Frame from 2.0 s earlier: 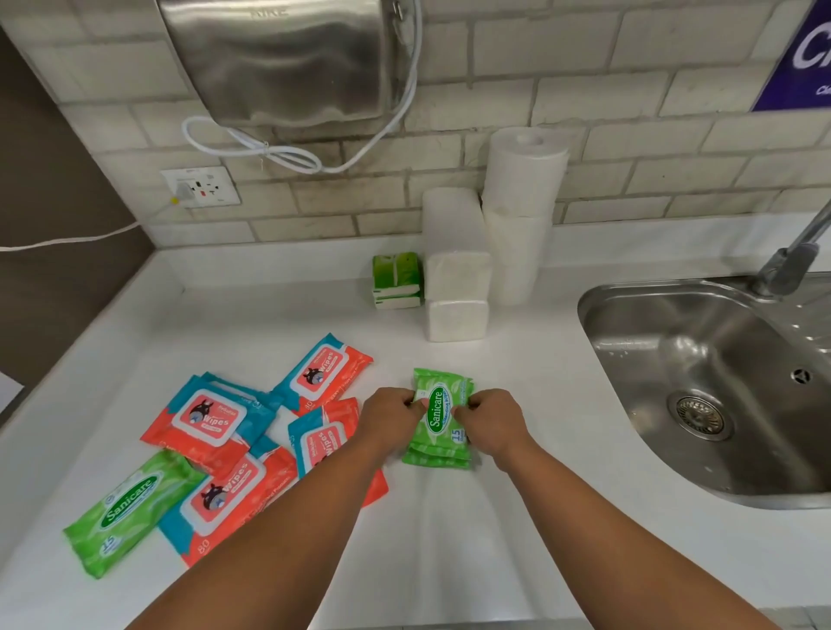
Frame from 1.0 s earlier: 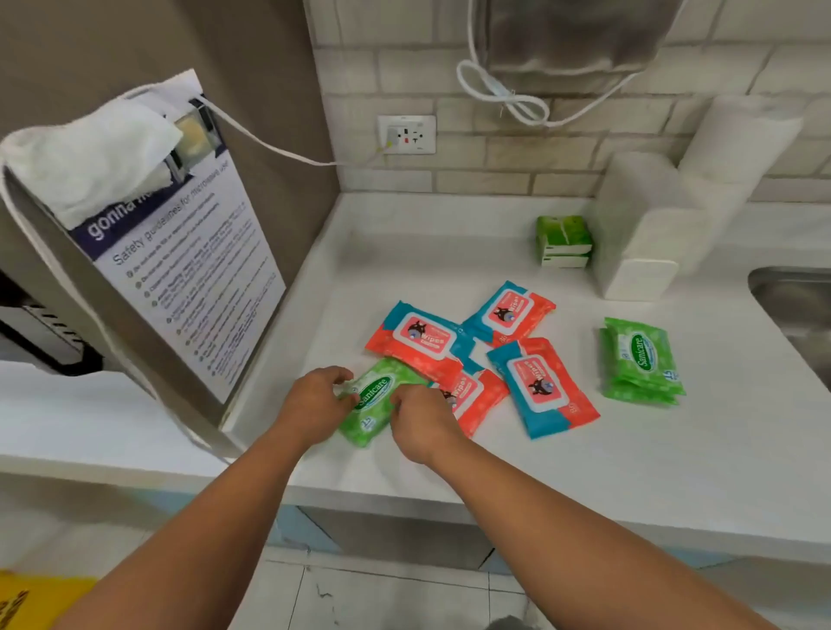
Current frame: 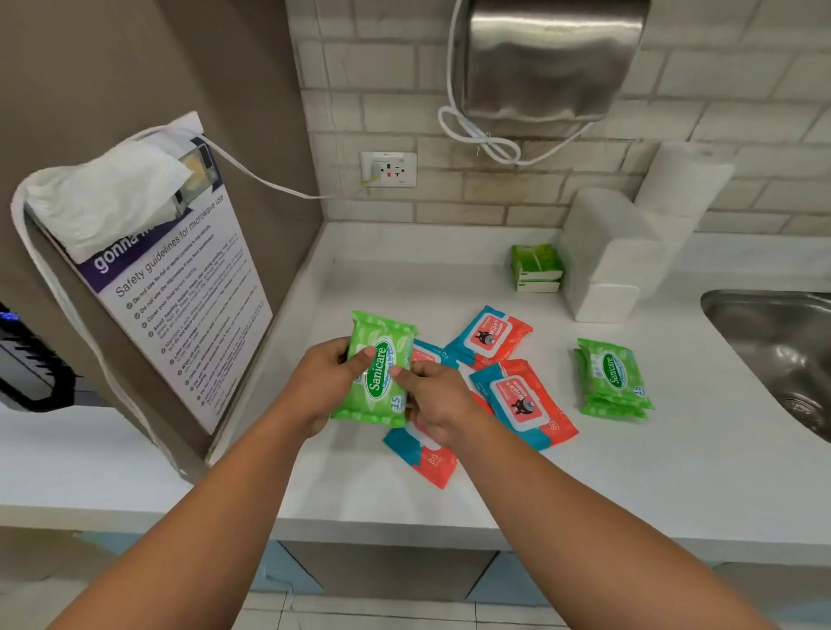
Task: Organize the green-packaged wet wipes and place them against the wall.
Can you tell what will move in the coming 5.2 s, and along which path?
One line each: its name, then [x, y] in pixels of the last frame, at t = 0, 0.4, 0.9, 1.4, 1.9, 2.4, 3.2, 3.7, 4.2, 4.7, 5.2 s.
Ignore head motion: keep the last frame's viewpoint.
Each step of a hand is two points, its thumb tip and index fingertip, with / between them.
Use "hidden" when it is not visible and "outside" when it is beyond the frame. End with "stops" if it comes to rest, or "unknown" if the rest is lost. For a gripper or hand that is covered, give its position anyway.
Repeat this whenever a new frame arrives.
green Sanicare wipes pack: [378, 369] [494, 354] [615, 337] [605, 361] [607, 364] [602, 361] [510, 278] [490, 267] [491, 260] stops
green Sanicare wipes pack: [613, 373] [613, 373] [613, 373] [613, 373] [613, 373] [620, 398] [520, 307] [492, 293] [494, 290] [496, 287] [497, 284]
green Sanicare wipes pack: [612, 412] [612, 412] [612, 412] [612, 412] [612, 412] [611, 412] [517, 318] [490, 305] [492, 300] [494, 295] [496, 291]
left hand: [373, 349]/[381, 349] [485, 342]/[484, 328] [613, 335]/[604, 323] [605, 354]/[588, 350] [604, 356]/[607, 368] [597, 360]/[603, 359] [504, 280]/[512, 280] [483, 269]/[495, 274] [485, 262]/[495, 259] stops
right hand: [388, 372]/[385, 375] [510, 354]/[504, 355] [639, 344]/[636, 338] [630, 368]/[626, 370] [636, 375]/[619, 376] [627, 368]/[608, 359] [526, 275]/[515, 276] [505, 271]/[497, 273] [508, 262]/[500, 265] [504, 267]/[501, 261] [515, 281]/[509, 275]

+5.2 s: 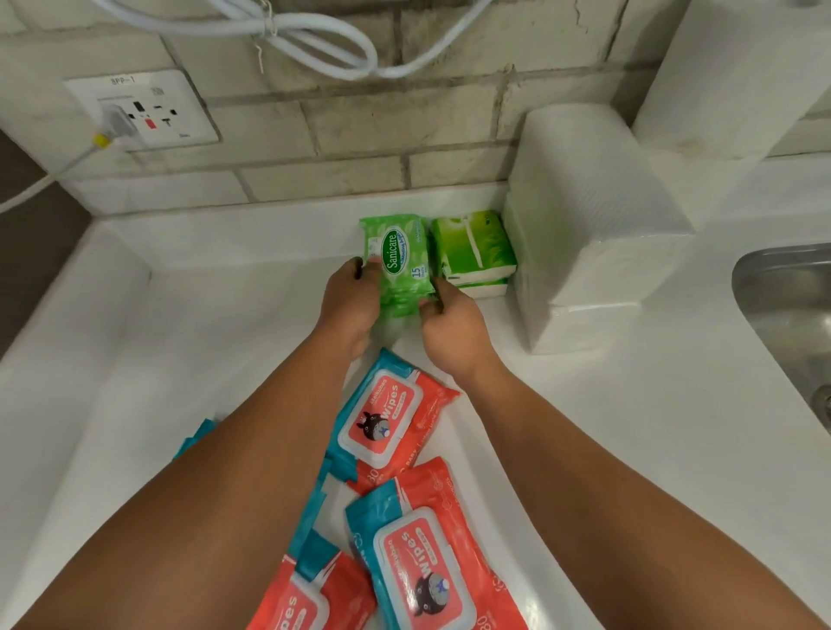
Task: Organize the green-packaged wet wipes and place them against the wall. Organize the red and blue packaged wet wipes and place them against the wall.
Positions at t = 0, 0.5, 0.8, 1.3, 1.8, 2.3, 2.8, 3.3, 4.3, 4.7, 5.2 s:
red and blue wipes pack: [428, 561] [428, 561] [428, 561] [454, 600] outside [433, 513] [371, 422] [376, 375] [427, 440] [439, 454] [456, 527]
left hand: [374, 257]/[390, 267] [372, 364]/[361, 341] [382, 510]/[371, 480] [448, 586]/[385, 528] [475, 591]/[430, 545] [356, 485]/[376, 502] [295, 426]/[290, 390] [351, 384]/[340, 381] [418, 454]/[408, 428] [426, 466]/[413, 434] [332, 535]/[322, 500]
right hand: [427, 302]/[419, 284] [431, 386]/[427, 359] [446, 493]/[440, 457] [489, 588]/[473, 559] [506, 600]/[476, 551] [483, 515]/[463, 491] [440, 373]/[419, 369] [407, 328]/[416, 335] [438, 404]/[473, 361] [448, 420]/[472, 380] [445, 475]/[444, 428]

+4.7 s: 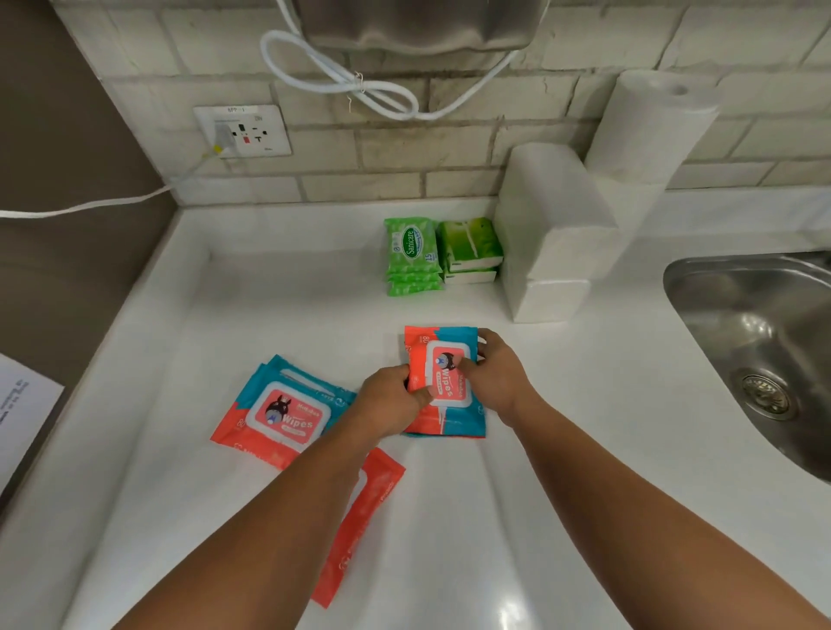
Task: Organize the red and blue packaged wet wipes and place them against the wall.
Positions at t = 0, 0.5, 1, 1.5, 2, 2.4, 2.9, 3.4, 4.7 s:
red and blue wipes pack: [445, 378] [458, 421] stops
red and blue wipes pack: [361, 507] [361, 507] [334, 507] [351, 550] [387, 518] [442, 434] [462, 316] [452, 295] [447, 363]
left hand: [437, 385]/[426, 370] [377, 412]/[367, 396] [342, 527]/[305, 500] [373, 567]/[323, 534] [393, 555]/[365, 502] [446, 463]/[420, 418] [433, 344]/[412, 331] [388, 270]/[389, 267] [428, 349]/[416, 353]
right hand: [453, 355]/[469, 333] [453, 376]/[452, 351] [369, 541]/[361, 500] [379, 547]/[374, 500] [415, 513]/[426, 478] [470, 383]/[459, 387] [492, 281]/[482, 277] [473, 287]/[458, 276] [454, 361]/[445, 362]

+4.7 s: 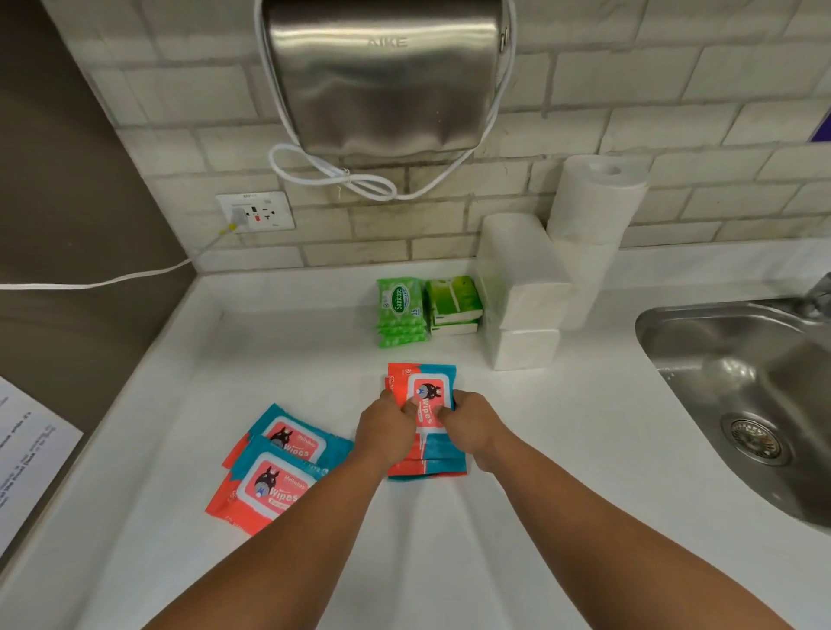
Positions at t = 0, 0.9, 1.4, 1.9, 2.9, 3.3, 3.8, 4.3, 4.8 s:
red and blue wipes pack: [425, 407] [412, 446] stops
red and blue wipes pack: [269, 488] [269, 488] [264, 509] [264, 489] [420, 379] [424, 392] [421, 394] [415, 396] [420, 410]
left hand: [411, 395]/[401, 399] [279, 431]/[274, 412] [261, 482]/[237, 467] [250, 426]/[240, 436] [413, 366]/[401, 350] [416, 380]/[402, 361] [411, 386]/[396, 378] [411, 387]/[390, 377] [311, 382]/[302, 376]
right hand: [435, 406]/[428, 408] [306, 440]/[310, 412] [279, 523]/[297, 473] [286, 500]/[292, 470] [432, 369]/[432, 367] [432, 388]/[441, 389] [421, 395]/[423, 388] [419, 398]/[423, 395] [358, 377]/[371, 354]

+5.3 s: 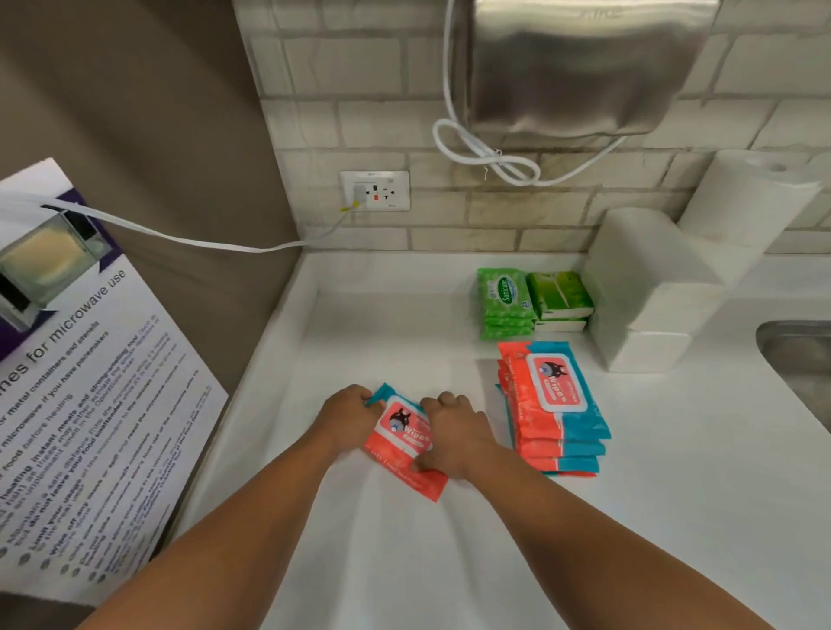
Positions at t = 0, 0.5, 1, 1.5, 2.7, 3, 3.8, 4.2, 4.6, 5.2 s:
red and blue wipes pack: [561, 464] [561, 464] [561, 464] [561, 464] [543, 471] [502, 464] [444, 377] [443, 348] [439, 340] [440, 333]
red and blue wipes pack: [566, 474] [566, 474] [566, 474] [566, 474] [550, 478] [507, 471] [444, 380] [442, 352] [438, 343] [439, 336]
red and blue wipes pack: [561, 448] [561, 448] [561, 448] [561, 448] [564, 458] [517, 450] [445, 359] [444, 334] [440, 325] [441, 317]
red and blue wipes pack: [552, 388] [552, 388] [552, 388] [552, 388] [550, 449] [507, 444] [446, 356] [445, 332] [441, 322] [442, 316]
red and blue wipes pack: [406, 439] [419, 412] [546, 369] [610, 351] [557, 387] [509, 379] [447, 305] [448, 283] [446, 274] [446, 269]
left hand: [380, 397]/[372, 398] [407, 364]/[404, 379] [508, 303]/[504, 319] [551, 331]/[544, 329] [510, 387]/[517, 388] [474, 384]/[479, 384] [427, 314]/[440, 319] [428, 290]/[444, 297] [426, 282]/[442, 291] [433, 272]/[439, 287]
right hand: [413, 466]/[423, 412] [404, 434]/[429, 409] [516, 355]/[516, 348] [582, 331]/[580, 331] [542, 386]/[521, 391] [500, 389]/[491, 386] [457, 317]/[448, 319] [465, 293]/[451, 295] [465, 284]/[452, 290] [467, 299]/[455, 300]

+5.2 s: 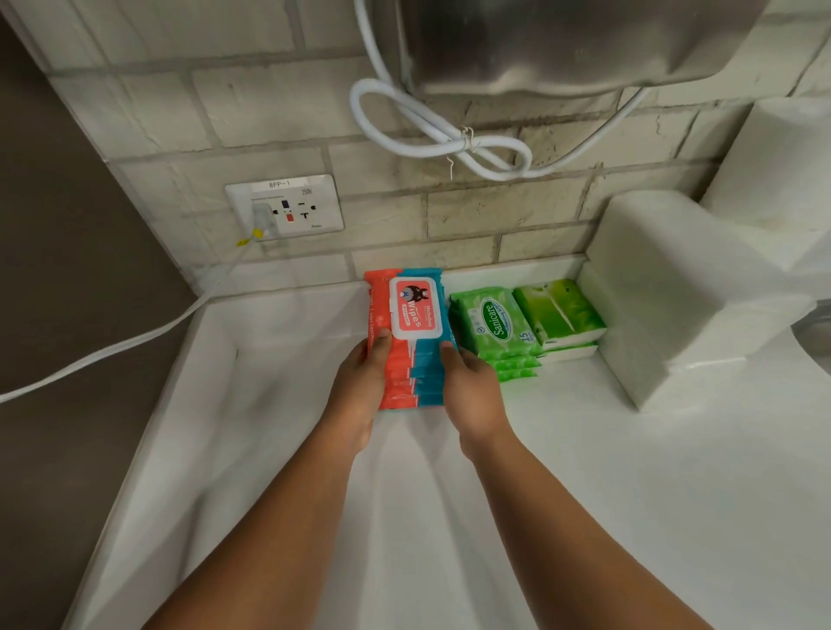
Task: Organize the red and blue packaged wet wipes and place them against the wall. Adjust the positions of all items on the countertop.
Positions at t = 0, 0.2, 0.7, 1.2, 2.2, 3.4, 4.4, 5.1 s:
red and blue wipes pack: [412, 400] [413, 399] [417, 409] [394, 512] outside [292, 429] hidden [300, 427]
red and blue wipes pack: [412, 408] [413, 406] [417, 415] [395, 517] outside [295, 436] hidden [342, 380]
red and blue wipes pack: [412, 391] [413, 390] [416, 399] [393, 503] outside [286, 421] hidden [296, 417]
red and blue wipes pack: [412, 382] [411, 381] [415, 393] [392, 493] outside [285, 411] hidden [293, 409]
red and blue wipes pack: [409, 321] [408, 320] [408, 331] [386, 407] [308, 514] [275, 345] stops
left hand: [389, 320]/[402, 330] [371, 301]/[399, 315] [386, 321]/[403, 328] [361, 392]/[382, 391] [255, 581]/[291, 532] [247, 374]/[266, 364] [315, 413]/[283, 387] [494, 335]/[495, 340]
right hand: [442, 346]/[426, 348] [429, 329]/[422, 340] [422, 312]/[411, 335] [403, 382]/[385, 406] [344, 542]/[333, 516] [306, 359]/[298, 358] [389, 405]/[386, 399] [533, 353]/[519, 346]

